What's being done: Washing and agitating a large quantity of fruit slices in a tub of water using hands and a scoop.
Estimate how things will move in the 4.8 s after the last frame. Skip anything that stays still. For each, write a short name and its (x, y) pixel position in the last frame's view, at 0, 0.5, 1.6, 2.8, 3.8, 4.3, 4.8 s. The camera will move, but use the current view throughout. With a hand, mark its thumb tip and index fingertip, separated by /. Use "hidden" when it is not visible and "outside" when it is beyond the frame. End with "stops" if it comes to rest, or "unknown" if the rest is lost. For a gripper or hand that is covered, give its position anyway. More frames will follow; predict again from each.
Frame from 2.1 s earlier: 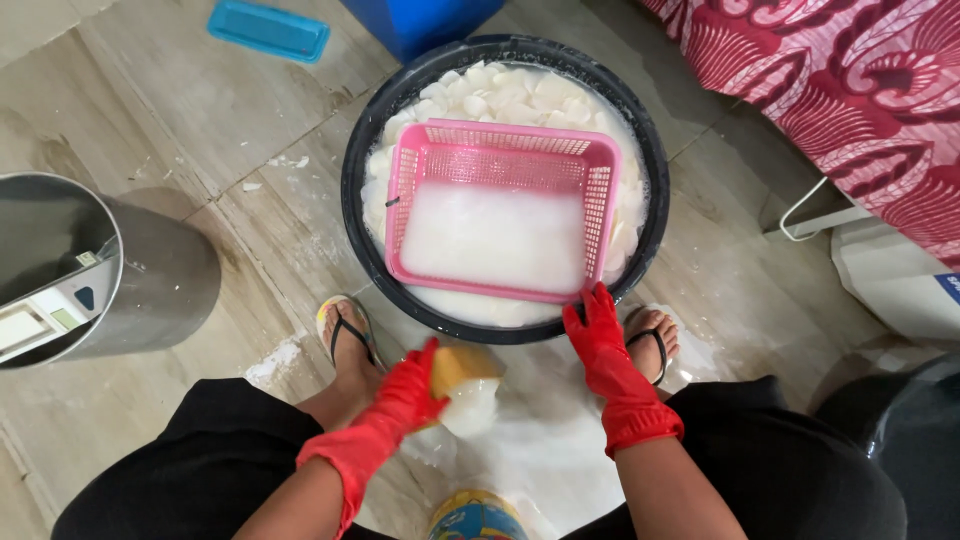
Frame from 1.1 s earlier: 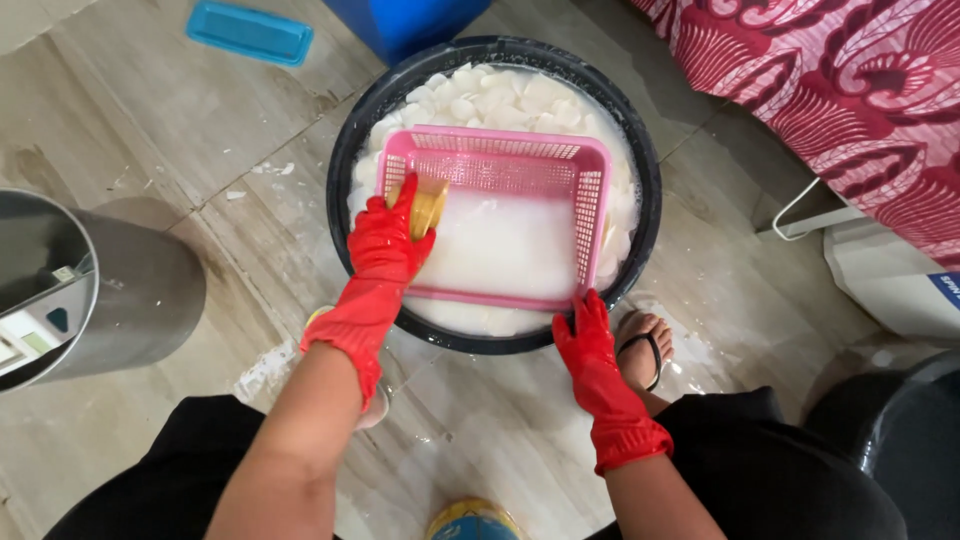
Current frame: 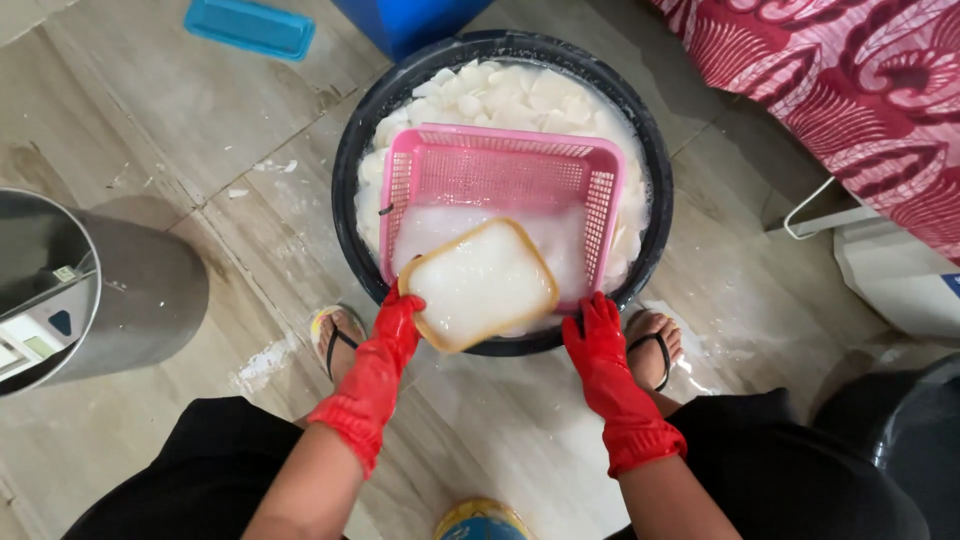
yellow plastic scoop container: (477, 283) (465, 413) (524, 410) (468, 256) (455, 419) (478, 412) (530, 426)
left hand: (429, 298)/(414, 262) (419, 388)/(435, 340) (494, 453)/(525, 393) (434, 287)/(411, 264) (410, 401)/(432, 356) (457, 440)/(479, 386) (496, 460)/(531, 417)

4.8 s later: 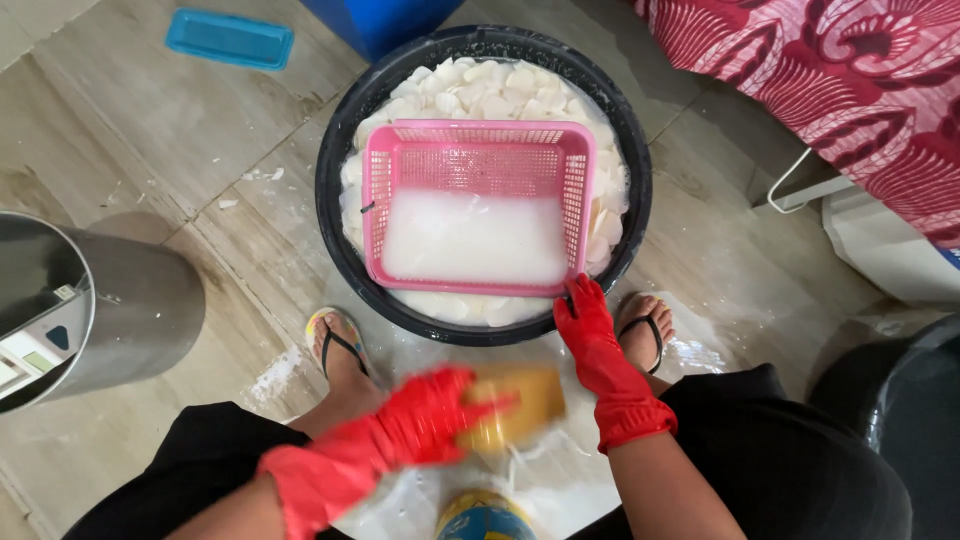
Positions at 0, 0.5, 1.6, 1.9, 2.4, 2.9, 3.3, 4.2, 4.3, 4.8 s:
yellow plastic scoop container: (510, 408) (413, 208) (474, 288) (461, 380) (443, 410) (484, 422) (509, 412) (398, 223) (409, 235) (470, 259)
left hand: (479, 444)/(510, 399) (424, 234)/(399, 181) (420, 295)/(415, 256) (413, 357)/(421, 316) (417, 399)/(429, 356) (472, 469)/(494, 404) (482, 461)/(527, 412) (398, 238)/(376, 198) (397, 238)/(375, 204) (421, 277)/(406, 250)

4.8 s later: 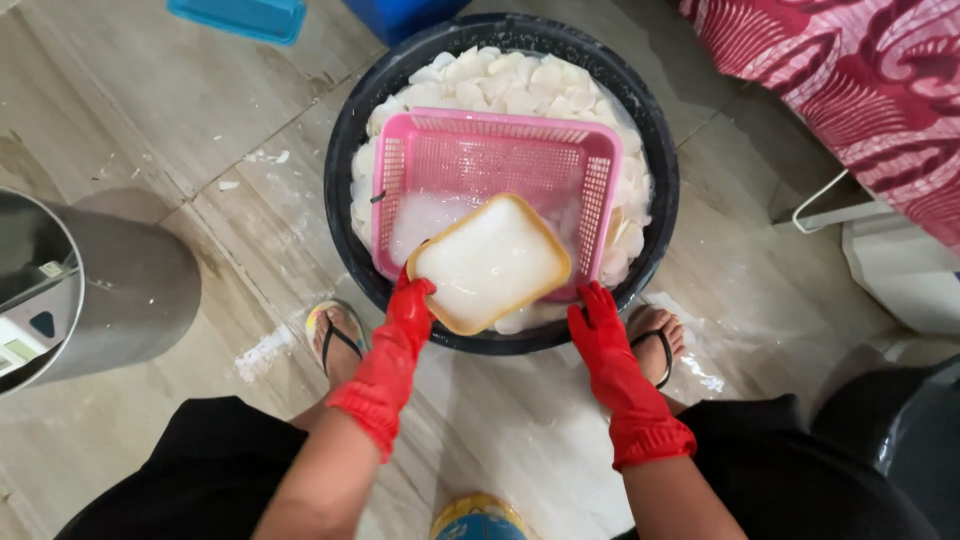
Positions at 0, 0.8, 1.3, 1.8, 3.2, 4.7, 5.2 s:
yellow plastic scoop container: (487, 264) (449, 404) (474, 395) (517, 334) (427, 216) (484, 405) (501, 426)
pink plastic basket: (495, 202) (495, 199) (494, 202) (495, 203) (484, 179) stops
left hand: (436, 280)/(420, 249) (412, 392)/(430, 344) (453, 425)/(478, 376) (484, 389)/(497, 324) (428, 196)/(399, 166) (457, 399)/(472, 349) (491, 480)/(525, 430)
right hand: (573, 309)/(581, 287) (572, 306)/(580, 283) (572, 310)/(581, 285) (590, 264)/(625, 234) (586, 172)/(595, 145) (598, 221)/(611, 205) (599, 228)/(609, 209)

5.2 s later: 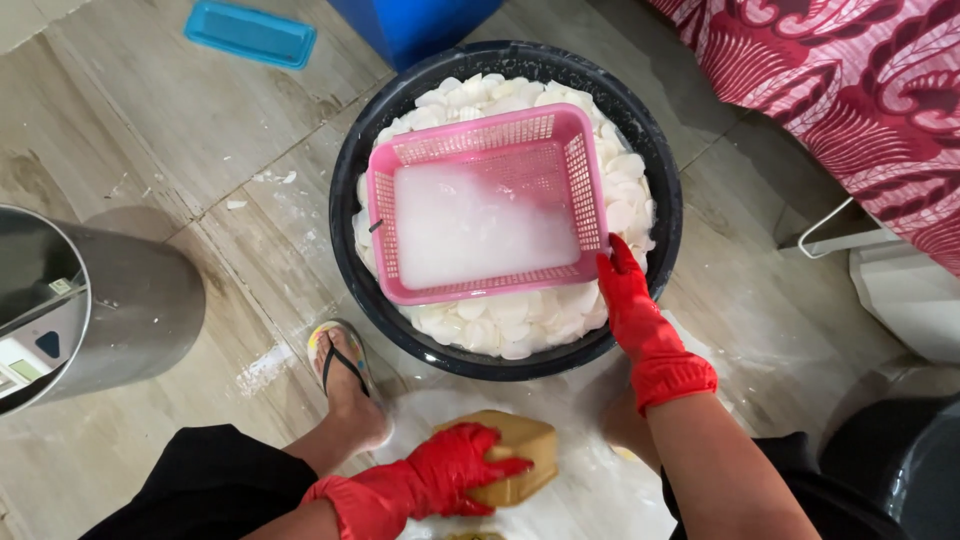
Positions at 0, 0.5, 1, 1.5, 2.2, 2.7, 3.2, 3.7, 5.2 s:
yellow plastic scoop container: (501, 456) (478, 233) (428, 196) (415, 206) (452, 224) (504, 231) (486, 402) (471, 462) (411, 205)
left hand: (490, 512)/(526, 460) (443, 251)/(432, 214) (446, 215)/(395, 175) (430, 236)/(401, 173) (463, 245)/(411, 218) (480, 271)/(456, 235) (439, 398)/(454, 346) (442, 462)/(467, 406) (425, 240)/(401, 181)
right hand: (601, 255)/(611, 236) (600, 251)/(613, 234) (596, 237)/(611, 210) (594, 251)/(597, 199) (590, 234)/(597, 191) (616, 248)/(619, 222) (602, 295)/(603, 271) (596, 308)/(598, 280) (565, 267)/(592, 211)

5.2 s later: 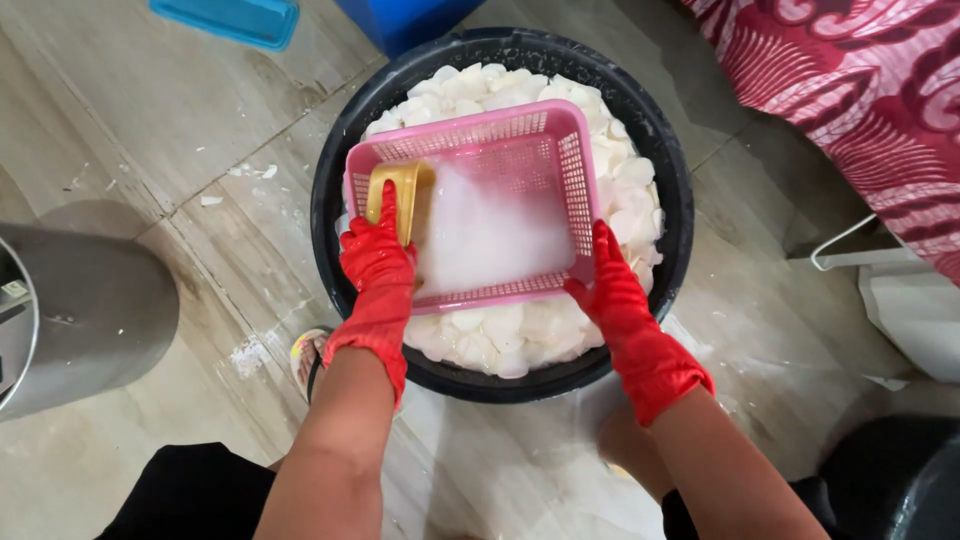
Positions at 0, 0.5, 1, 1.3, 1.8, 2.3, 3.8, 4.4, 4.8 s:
yellow plastic scoop container: (402, 210) (423, 225) (506, 232) (481, 301) (472, 484) (478, 462) (403, 217) (473, 232) (498, 263)
left hand: (416, 248)/(391, 184) (448, 258)/(416, 210) (489, 258)/(447, 220) (447, 333)/(421, 277) (426, 461)/(459, 403) (444, 490)/(482, 429) (414, 256)/(388, 201) (460, 258)/(417, 234) (473, 296)/(441, 249)
right hand: (566, 281)/(597, 222) (567, 283)/(596, 229) (612, 299)/(631, 261) (570, 356)/(596, 306) (558, 383)/(579, 332) (558, 387)/(580, 328) (559, 289)/(594, 233) (575, 285)/(606, 244) (584, 338)/(610, 299)

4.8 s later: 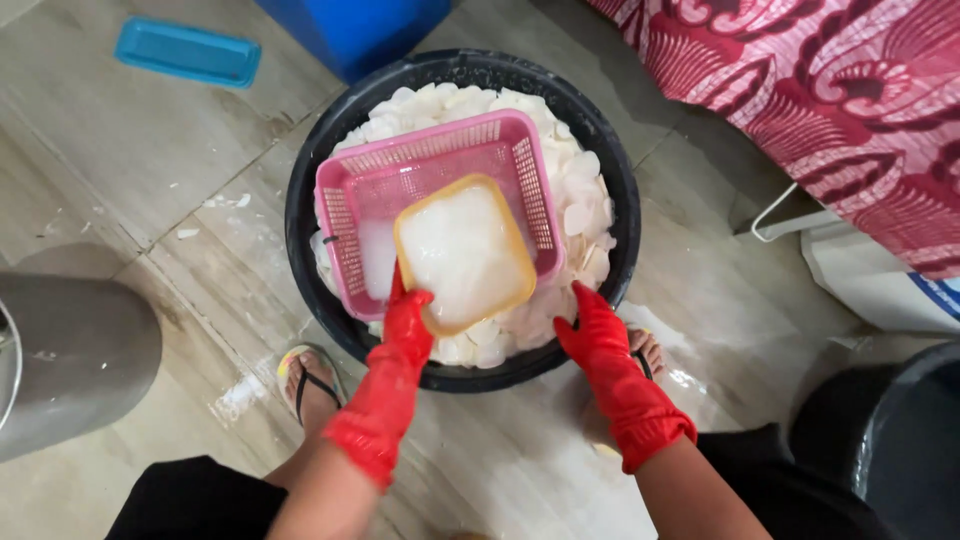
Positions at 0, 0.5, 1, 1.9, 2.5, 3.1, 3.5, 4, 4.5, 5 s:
yellow plastic scoop container: (463, 253) (462, 444) (458, 457) (379, 237) (370, 230) (410, 239) (484, 241) (473, 402) (474, 457) (489, 481)
left hand: (443, 286)/(410, 247) (415, 438)/(433, 370) (435, 485)/(447, 410) (381, 284)/(369, 217) (383, 265)/(355, 212) (427, 268)/(374, 249) (462, 271)/(427, 238) (433, 416)/(438, 346) (454, 485)/(460, 408) (466, 495)/(515, 485)
right hand: (555, 319)/(575, 281) (545, 352)/(552, 321) (543, 353)/(550, 318) (541, 295)/(556, 254) (532, 285)/(547, 247) (532, 281)/(543, 247) (567, 297)/(580, 270) (566, 313)/(575, 295) (556, 329)/(562, 309) (544, 346)/(552, 321)

